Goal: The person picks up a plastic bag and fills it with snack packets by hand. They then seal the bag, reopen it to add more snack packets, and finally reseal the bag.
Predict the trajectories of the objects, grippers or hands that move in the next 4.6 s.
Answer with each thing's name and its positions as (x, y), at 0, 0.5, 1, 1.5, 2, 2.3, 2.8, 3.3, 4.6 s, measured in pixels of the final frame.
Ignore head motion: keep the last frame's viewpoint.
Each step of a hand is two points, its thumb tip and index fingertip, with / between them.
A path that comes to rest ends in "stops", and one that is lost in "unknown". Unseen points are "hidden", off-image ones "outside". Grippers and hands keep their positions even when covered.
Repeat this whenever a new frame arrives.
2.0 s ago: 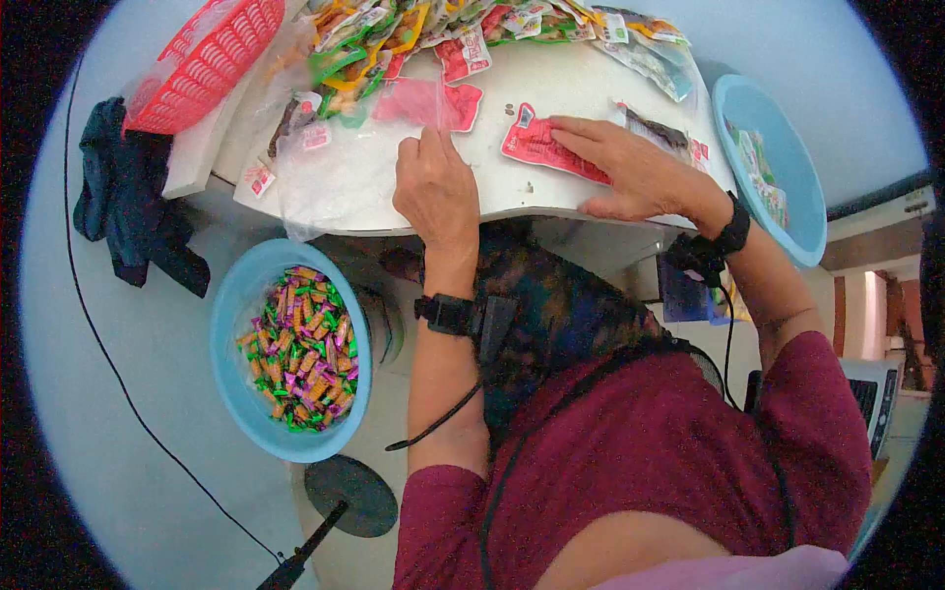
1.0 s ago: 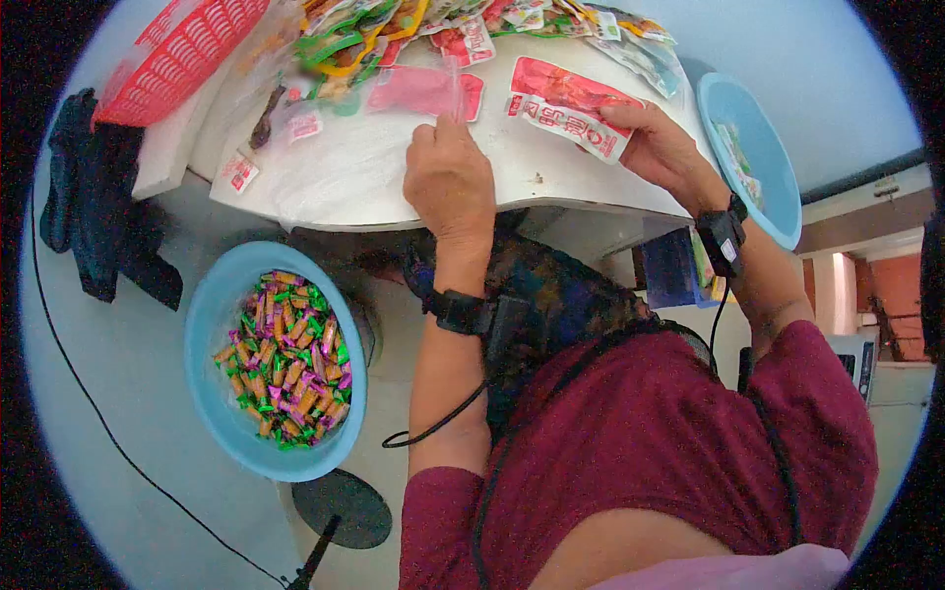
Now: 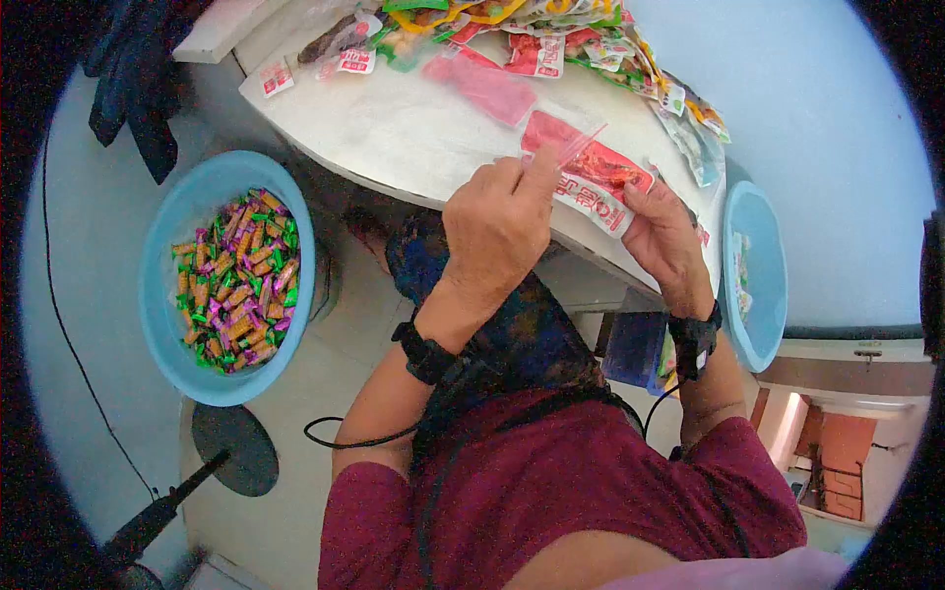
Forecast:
clear zip plastic bag: (480, 130) (470, 137) (464, 130) (460, 133) (459, 134) (464, 134) (489, 149) (497, 146) (475, 148)
red and white snack packet: (585, 171) (520, 134) (481, 121) (472, 124) (476, 127) (488, 132) (508, 141) (513, 138) (499, 135)
red and white snack packet: (481, 86) (481, 86) (481, 86) (481, 86) (509, 96) (583, 159) (606, 208) (658, 200) (630, 210)
left hand: (543, 180)/(546, 152) (550, 197)/(562, 167) (553, 195)/(559, 165) (539, 194)/(540, 170) (525, 199)/(526, 180) (518, 193)/(519, 180) (534, 202)/(537, 180) (536, 194)/(539, 176) (539, 187)/(541, 168)
right hand: (631, 182)/(602, 156) (565, 156)/(542, 130) (524, 139)/(538, 164) (601, 97)/(586, 78) (572, 139)/(523, 108) (617, 239)/(599, 179) (631, 264)/(629, 233) (696, 220)/(676, 209) (682, 218)/(662, 203)

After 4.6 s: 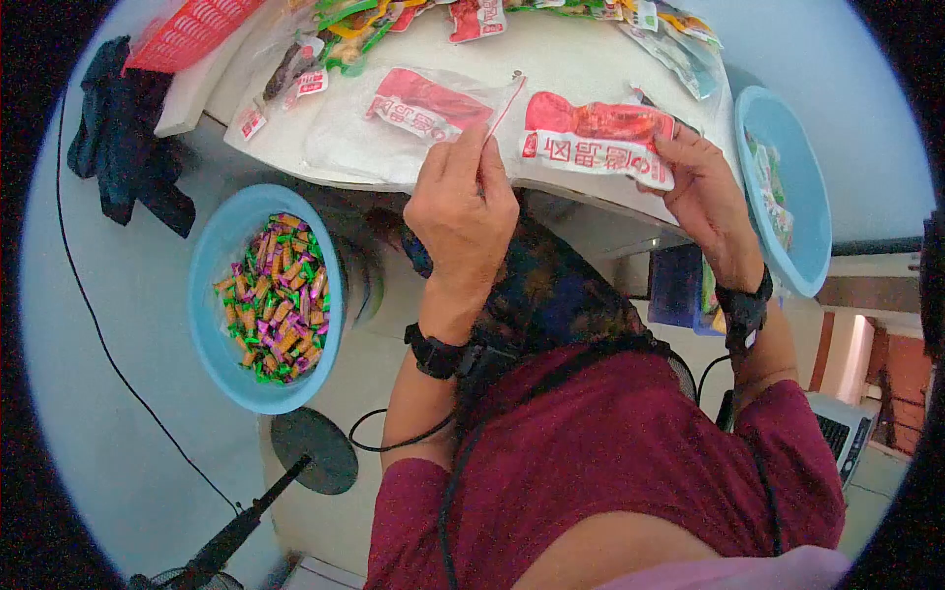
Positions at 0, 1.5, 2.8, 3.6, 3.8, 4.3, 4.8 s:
clear zip plastic bag: (411, 127) (405, 106) (418, 116) (404, 120) (404, 121) (402, 124) (407, 115)
red and white snack packet: (430, 108) (411, 108) (415, 116) hidden hidden hidden hidden
red and white snack packet: (598, 139) (406, 78) (425, 90) (398, 92) (399, 91) (393, 92) (405, 80)
red and white snack packet: (477, 18) (477, 18) (613, 140) (438, 131) (412, 134) (390, 145) (382, 146)
left hand: (488, 143)/(481, 124) (494, 139)/(485, 115) (501, 150)/(496, 143) (499, 144)/(492, 138) (502, 146)/(492, 138) (493, 143)/(485, 132) (489, 140)/(483, 138)
right hand: (661, 133)/(637, 122) (536, 83)/(527, 88) (679, 142)/(668, 141) (505, 132)/(488, 125) (479, 138)/(465, 133) (462, 133)/(460, 132) (531, 121)/(522, 132)

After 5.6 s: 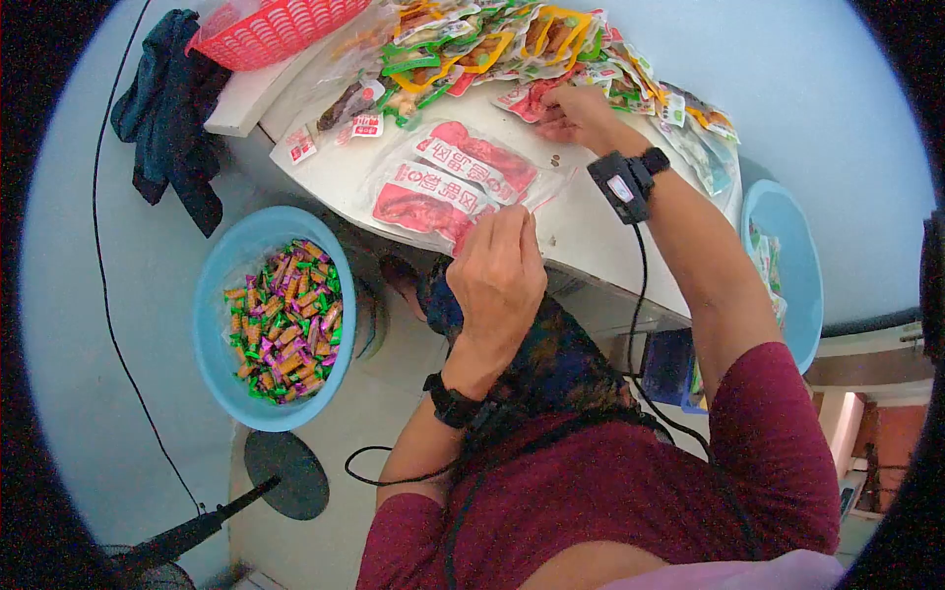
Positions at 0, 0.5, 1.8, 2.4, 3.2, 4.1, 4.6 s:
clear zip plastic bag: (462, 186) (474, 194) (475, 204) (468, 200) (466, 200) (468, 199) (485, 203)
red and white snack packet: (475, 162) (486, 168) (487, 173) (489, 173) (481, 161) (479, 162) (505, 167)
red and white snack packet: (431, 205) (440, 209) (444, 216) (446, 217) (418, 210) hidden hidden
red and white snack packet: (533, 99) (633, 187) (624, 244) (607, 239) (498, 208) (445, 207) (445, 198)
left hand: (524, 221)/(519, 214) (529, 222)/(525, 213) (537, 246)/(533, 241) (537, 240)/(532, 236) (538, 234)/(535, 231) (536, 244)/(532, 242) (537, 269)/(534, 260)
right hand: (536, 108)/(542, 107) (655, 194)/(651, 213) (654, 219)/(670, 228) (649, 252)/(648, 215) (557, 226)/(548, 192) (503, 202)/(489, 180) (500, 231)/(503, 203)

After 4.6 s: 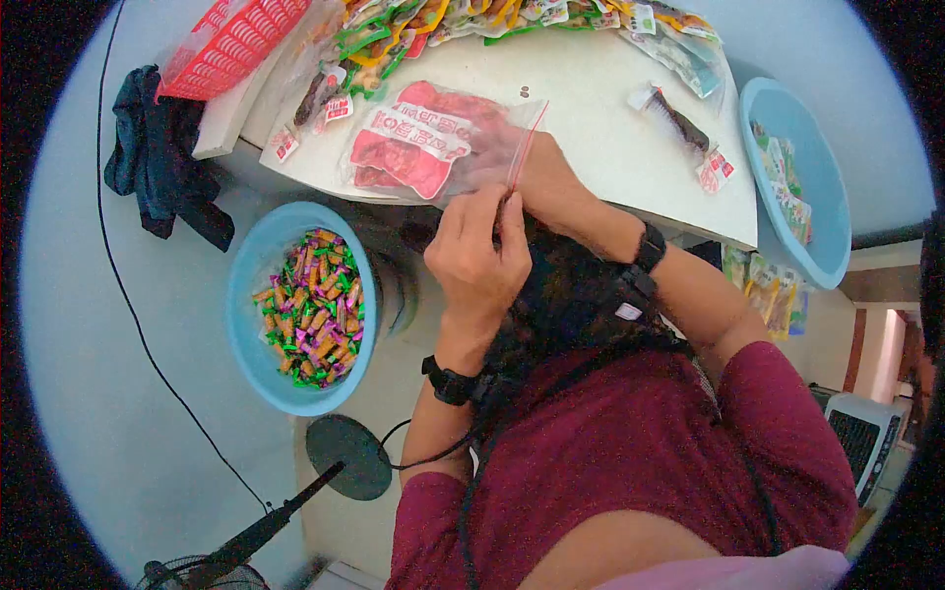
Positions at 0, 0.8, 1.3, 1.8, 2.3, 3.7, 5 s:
clear zip plastic bag: (440, 145) (441, 144) (490, 108) (498, 85) (545, 54) (604, 69) (645, 110)
left hand: (510, 197)/(502, 188) (485, 208)/(490, 168) (439, 119)/(439, 97) (369, 15)/(409, 19) (362, 18)/(381, 13) outside (573, 21)/outside
right hand: (470, 169)/(470, 142) (543, 111)/(534, 90) (589, 40)/(568, 39) (630, 5)/outside outside outside (674, 12)/(660, 18)

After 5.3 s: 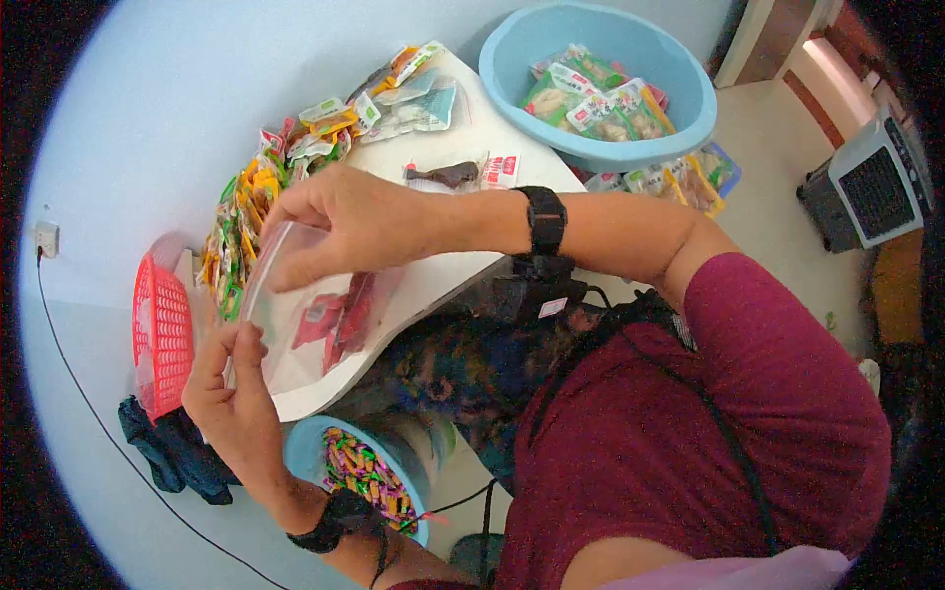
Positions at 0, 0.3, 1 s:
clear zip plastic bag: (317, 307) (311, 308) (334, 322)
left hand: (247, 328)/(249, 332) (251, 304)/(261, 311) (293, 295)/(311, 297)
right hand: (291, 292)/(283, 254) (381, 317)/(337, 274) (369, 296)/(361, 277)

